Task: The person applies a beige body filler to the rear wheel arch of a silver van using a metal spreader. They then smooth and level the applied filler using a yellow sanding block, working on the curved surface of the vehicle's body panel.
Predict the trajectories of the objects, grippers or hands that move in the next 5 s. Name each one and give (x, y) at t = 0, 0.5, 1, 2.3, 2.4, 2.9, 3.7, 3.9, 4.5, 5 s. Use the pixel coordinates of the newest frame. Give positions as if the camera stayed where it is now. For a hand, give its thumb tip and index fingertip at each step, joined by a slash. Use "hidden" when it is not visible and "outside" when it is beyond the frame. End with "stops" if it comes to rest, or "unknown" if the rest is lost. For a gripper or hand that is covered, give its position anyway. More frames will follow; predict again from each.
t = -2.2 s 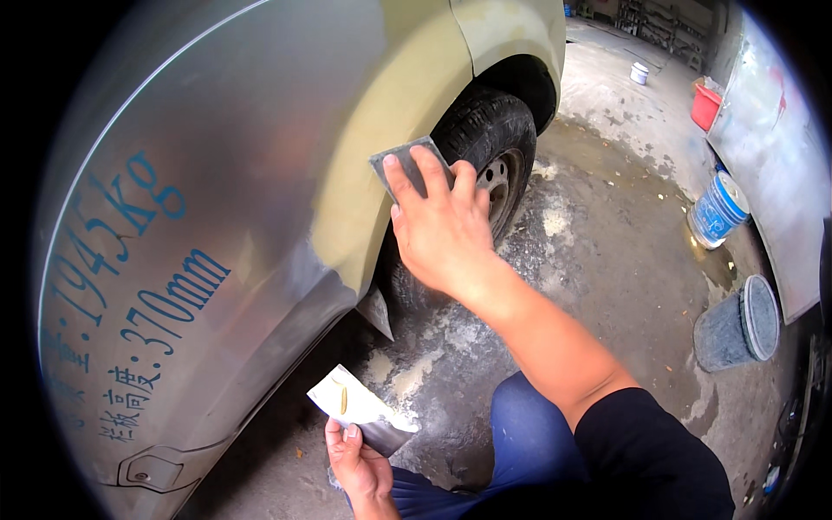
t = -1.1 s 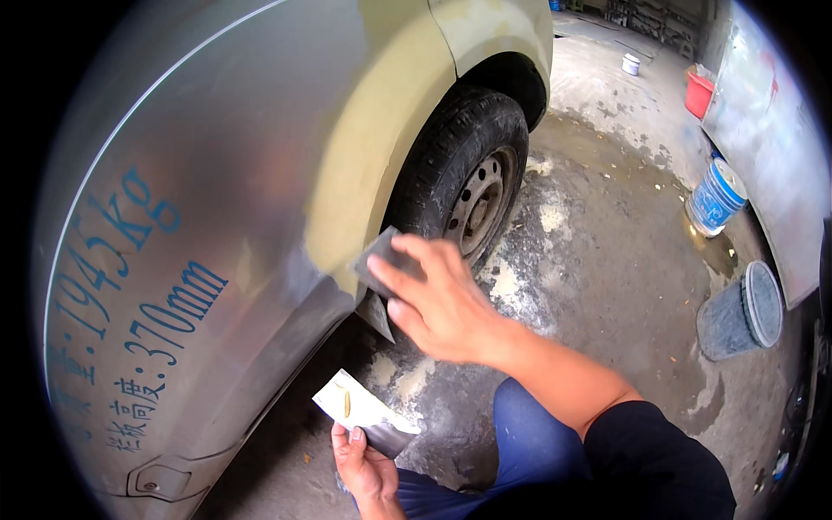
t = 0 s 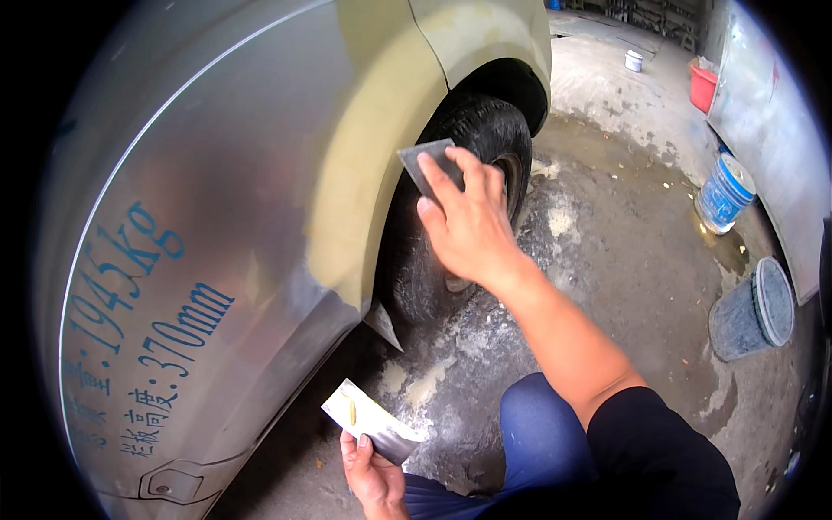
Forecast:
dark gray metal spreader: (432, 169) (399, 164) (393, 230) (411, 405) (418, 385) (460, 98) (405, 306) (456, 122) (398, 282) (466, 129)
left hand: (365, 438)/(352, 416) (369, 436)/(357, 415) (371, 436)/(359, 415) (365, 424)/(355, 397) (361, 427)/(352, 400) (366, 429)/(355, 403) (355, 427)/(343, 400) (364, 428)/(353, 401) stops
right hand: (428, 206)/(426, 162) (395, 200)/(392, 153) (394, 265)/(378, 221) (438, 429)/(403, 415) (448, 409)/(416, 396) (447, 125)/(454, 89) (436, 341)/(413, 311) (447, 154)/(455, 114) (409, 324)/(391, 278) (456, 158)/(468, 121)

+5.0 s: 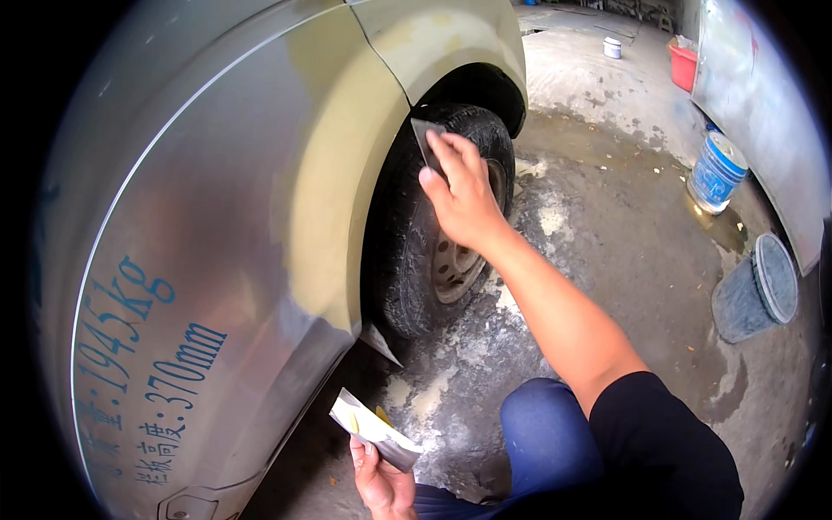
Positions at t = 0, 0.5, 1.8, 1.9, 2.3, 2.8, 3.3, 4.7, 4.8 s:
dark gray metal spreader: (432, 146) (387, 209) (515, 358) (513, 383) (559, 363) hidden hidden outside outside
metal plate with beige filler: (376, 430) (375, 428) (379, 364) (380, 354) (392, 259) hidden hidden (566, 160) (559, 196)
left hand: (369, 446)/(355, 421) (371, 443)/(358, 421) (378, 390)/(352, 373) (382, 382)/(351, 363) (412, 444)/(366, 269) unknown
right hand: (425, 177)/(433, 138) (387, 245)/(381, 206) (529, 360)/(512, 331) (526, 387)/(511, 353) (584, 334)/(557, 277) unknown

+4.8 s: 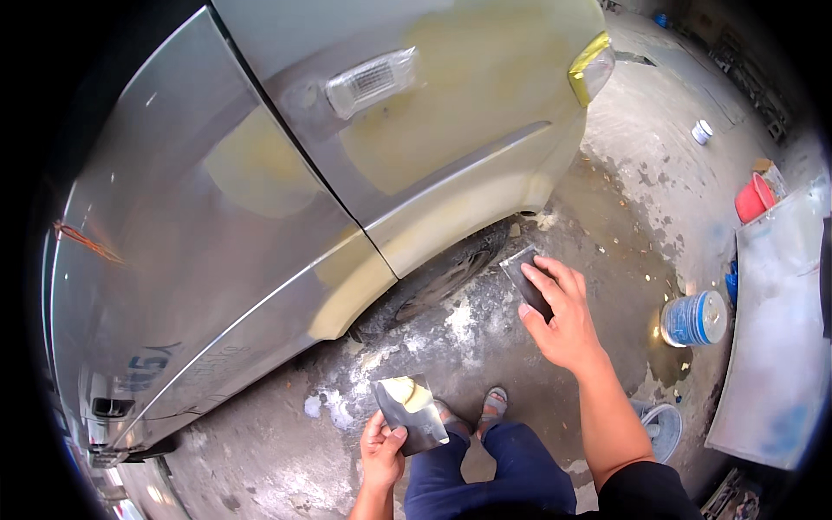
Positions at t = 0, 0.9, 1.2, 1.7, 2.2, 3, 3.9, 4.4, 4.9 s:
dark gray metal spreader: (530, 281) (402, 232) (400, 235) (396, 230) (394, 229) (403, 241) (414, 260) (422, 268) (422, 363)
metal plate with beige filler: (410, 413) (419, 365) (416, 365) (417, 363) (417, 362) (418, 361) (416, 363) (397, 358) (393, 350)
left hand: (403, 432)/(392, 401) (414, 379)/(406, 359) (410, 379)/(402, 360) (411, 376)/(403, 358) (412, 376)/(405, 357) (413, 374)/(407, 355) (411, 377)/(403, 357) (395, 374)/(383, 351) (396, 366)/(383, 344)
right hand: (528, 310)/(527, 270) (404, 255)/(394, 233) (404, 258)/(392, 236) (400, 255)/(388, 232) (398, 254)/(385, 231) (410, 265)/(395, 245) (418, 283)/(406, 263) (425, 289)/(411, 272) (439, 388)/(419, 377)

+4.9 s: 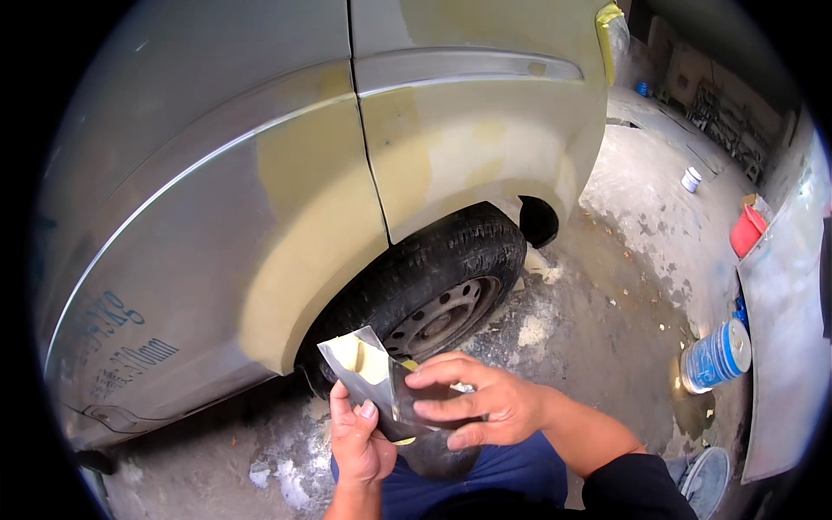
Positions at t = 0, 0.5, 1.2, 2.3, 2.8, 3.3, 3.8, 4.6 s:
dark gray metal spreader: (422, 394) (457, 136) (425, 154) (417, 107) (424, 187) (440, 246) (458, 302) (463, 166)
metal plate with beige filler: (368, 380) (370, 404) (368, 410) (371, 405) (372, 406) (371, 404) (349, 385) (359, 392)
left hand: (371, 406)/(352, 370) (365, 425)/(346, 392) (361, 429)/(344, 398) (367, 426)/(351, 394) (366, 425)/(351, 393) (364, 425)/(347, 392) (347, 411)/(322, 377) (361, 419)/(331, 390)
right hand: (451, 445)/(416, 417) (464, 188)/(441, 146) (438, 207)/(413, 176) (428, 156)/(401, 115) (434, 235)/(411, 194) (448, 287)/(425, 253) (472, 342)/(453, 307) (458, 211)/(449, 162)

